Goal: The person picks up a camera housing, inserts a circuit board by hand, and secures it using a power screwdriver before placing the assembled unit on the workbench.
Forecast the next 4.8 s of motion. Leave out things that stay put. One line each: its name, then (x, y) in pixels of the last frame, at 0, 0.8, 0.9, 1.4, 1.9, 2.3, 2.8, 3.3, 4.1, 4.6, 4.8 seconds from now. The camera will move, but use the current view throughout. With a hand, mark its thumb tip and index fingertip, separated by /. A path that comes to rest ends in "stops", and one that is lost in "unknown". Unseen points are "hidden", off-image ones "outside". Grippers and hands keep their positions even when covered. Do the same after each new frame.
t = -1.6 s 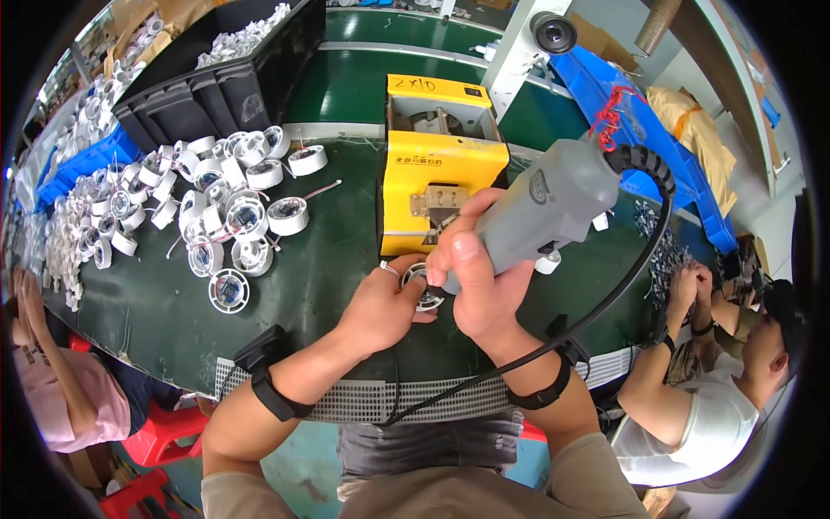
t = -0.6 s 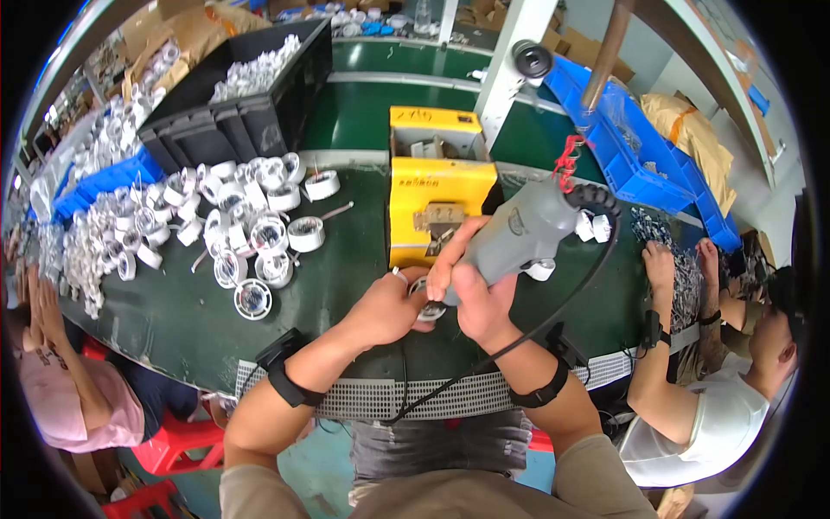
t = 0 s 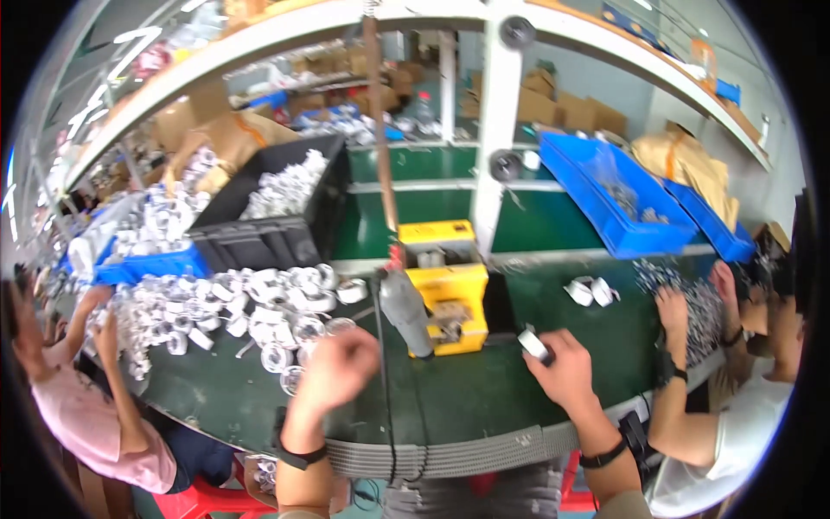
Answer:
gray power screwdriver: (406, 311) (406, 311) (406, 311) (406, 311) (406, 311) (406, 311) (406, 311) (406, 311) (529, 254) (525, 253) (523, 255)
white camera housing: (534, 345) (450, 386) (453, 379) (446, 378) (456, 379) (442, 362) (453, 372) (448, 384) (438, 377) stops
left hand: (378, 358)/(371, 350) (453, 384)/(465, 362) (448, 366)/(466, 356) (427, 355)/(454, 358) (439, 369)/(456, 357) (421, 355)/(434, 334) (446, 380)/(459, 342) (455, 383)/(459, 359) (439, 373)/(445, 362) stops
right hand: (530, 359)/(541, 346) (483, 373)/(479, 370) (488, 370)/(487, 376) (465, 387)/(476, 387) (466, 380)/(472, 372) (481, 375)/(479, 363) (461, 386)/(463, 371) (466, 380)/(459, 363) (476, 272)/(489, 244) stops

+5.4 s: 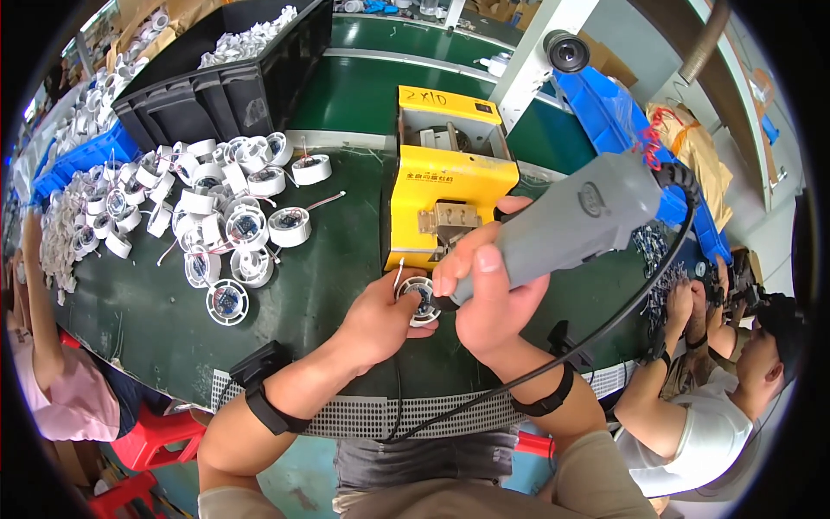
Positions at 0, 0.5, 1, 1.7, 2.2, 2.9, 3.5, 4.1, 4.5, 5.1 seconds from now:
gray power screwdriver: (564, 227) (546, 236) (534, 238) (379, 187) stops
white camera housing: hidden hidden hidden hidden (540, 289) (445, 332) (424, 313) (433, 301) (452, 317) (448, 320)
left hand: (420, 292)/(430, 282) (420, 291)/(431, 281) (419, 290)/(430, 281) (306, 213)/(271, 179) (444, 367)/(439, 352) (452, 325)/(464, 303) (405, 269)/(437, 284) (410, 278)/(430, 268) (441, 314)/(458, 270) (446, 325)/(448, 279)
right hand: (493, 245)/(509, 197) (461, 258)/(484, 208) (456, 261)/(471, 214) (586, 232)/(603, 218) (507, 299)/(546, 267) (473, 318)/(470, 306) (452, 331)/(459, 329) (472, 318)/(476, 300) (459, 328)/(458, 309) (451, 323)/(453, 295)

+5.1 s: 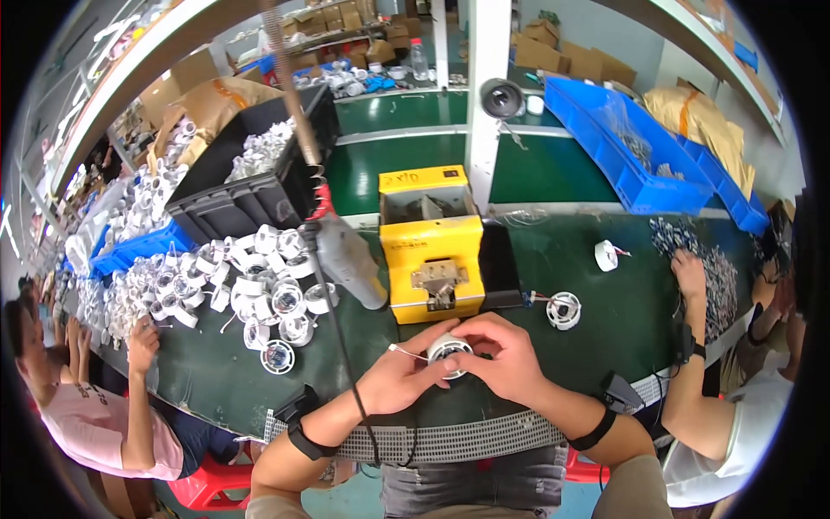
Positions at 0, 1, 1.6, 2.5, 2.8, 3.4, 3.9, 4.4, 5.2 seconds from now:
gray power screwdriver: (348, 259) (520, 199) (500, 205) (499, 262) (493, 264) (499, 265) (558, 286) (505, 285) (480, 275)
white camera housing: (449, 356) (438, 348) (436, 346) (428, 339) (383, 317) (385, 313) (402, 320) (442, 355) (439, 350)
left hand: (450, 360)/(453, 322) (439, 343)/(446, 325) (437, 343)/(447, 329) (431, 335)/(439, 320) (384, 325)/(384, 296) (386, 320)/(383, 293) (403, 319)/(406, 292) (444, 347)/(453, 336) (443, 341)/(453, 333)
right hand: (457, 359)/(455, 335) (474, 217)/(482, 187) (453, 232)/(460, 205) (452, 302)/(453, 264) (454, 319)/(443, 278) (453, 322)/(440, 279) (477, 334)/(488, 266) (468, 316)/(477, 262) (447, 308)/(454, 269)

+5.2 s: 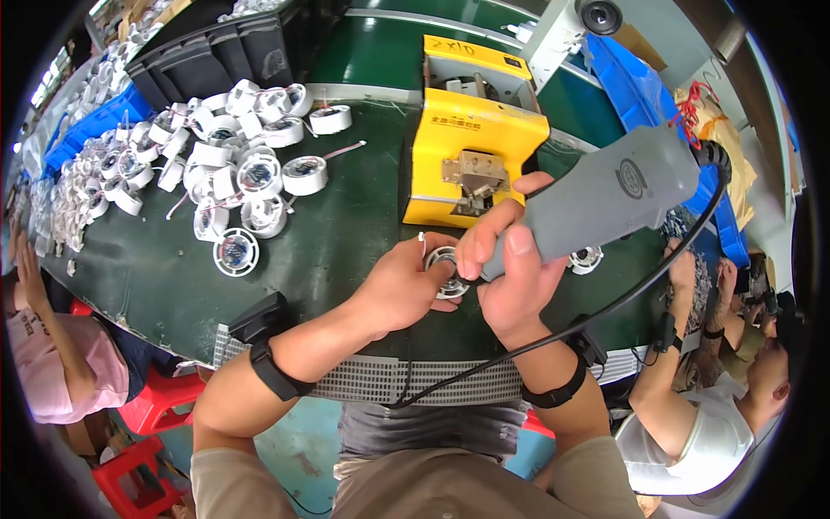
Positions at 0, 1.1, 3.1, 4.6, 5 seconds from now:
gray power screwdriver: (590, 201) (382, 126) stops
white camera housing: (585, 257) (568, 273) (436, 273) (462, 252) (474, 264)
left hand: (456, 262)/(463, 253) (375, 225)/(351, 222) (407, 216)/(449, 252) (415, 238)/(447, 195) (448, 264)/(474, 215)
right hand: (513, 228)/(517, 178) (550, 277)/(566, 244) (467, 308)/(476, 302) (470, 299)/(491, 280) (465, 284)/(480, 267)

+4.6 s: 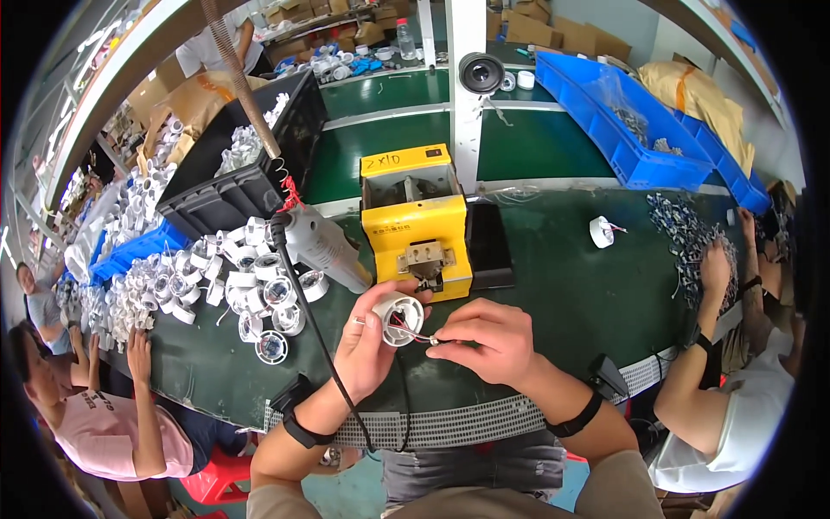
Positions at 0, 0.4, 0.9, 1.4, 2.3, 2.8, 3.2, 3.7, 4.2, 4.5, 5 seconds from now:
gray power screwdriver: (323, 247) (323, 247) (323, 247) (323, 247) (508, 180) (472, 178) (464, 229) (440, 254) (443, 259) (325, 246) (325, 246)
white camera housing: (398, 319) (414, 325) (425, 335) (428, 333) (429, 331) (427, 329) (426, 327) (423, 328) (408, 332) hidden hidden
white camera housing: (602, 232) (602, 232) (602, 232) (602, 232) (602, 232) (602, 232) (602, 232) (602, 232) (602, 232) (598, 228) (466, 366)
left hand: (371, 316)/(394, 279) (397, 329)/(420, 288) (405, 336)/(415, 279) (429, 333)/(436, 301) (432, 327)/(440, 309) (429, 323)/(437, 308) (427, 322)/(436, 308) (425, 322)/(436, 310) (407, 324)/(416, 313) (278, 271)/(240, 247) (438, 347)/(469, 343)
right hand: (433, 351)/(441, 334) (428, 341)/(434, 326) (429, 339)/(438, 305) (413, 287)/(423, 262) (476, 183)/(468, 159) (445, 191)/(443, 181) (449, 245)/(442, 224) (429, 278)/(431, 248) (420, 307)/(422, 257) (570, 228)/(598, 205) (455, 370)/(465, 341)

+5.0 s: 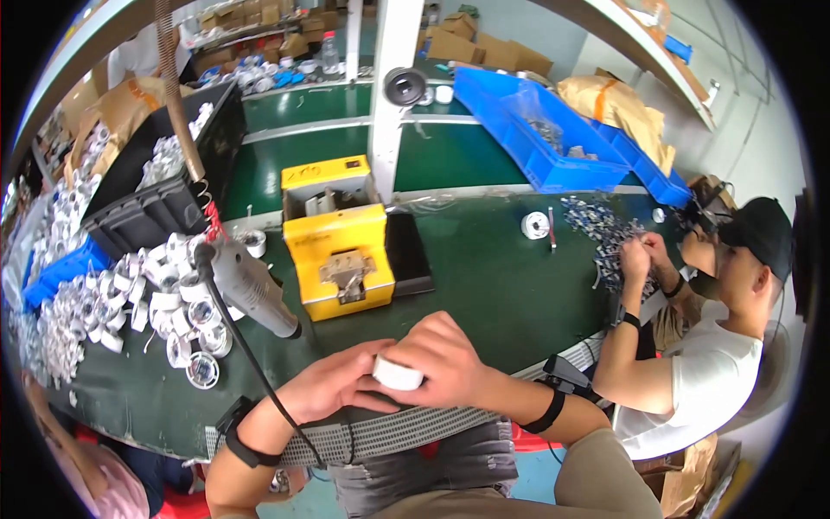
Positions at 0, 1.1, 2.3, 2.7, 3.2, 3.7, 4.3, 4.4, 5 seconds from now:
gray power screwdriver: (252, 287) (252, 287) (252, 287) (252, 287) (426, 183) (421, 187) (422, 245) (420, 244) (292, 276)
white camera housing: (398, 371) (356, 358) (367, 344) (362, 341) (358, 339) (355, 339) (351, 340) (350, 340) hidden
left hand: (369, 355)/(397, 349) (342, 320)/(377, 335) (366, 346)/(363, 297) (362, 340)/(363, 316) (361, 335)/(367, 320) (356, 335)/(362, 319) (352, 334)/(361, 321) (351, 333)/(360, 320) (220, 308)/(201, 285)
right hand: (388, 376)/(394, 346) (376, 368)/(383, 361) (375, 343)/(380, 318) (282, 320)/(296, 250) (365, 207)/(382, 171) (359, 223)/(369, 194) (349, 291)/(359, 253) (346, 292)/(355, 256) (474, 213)/(505, 192)

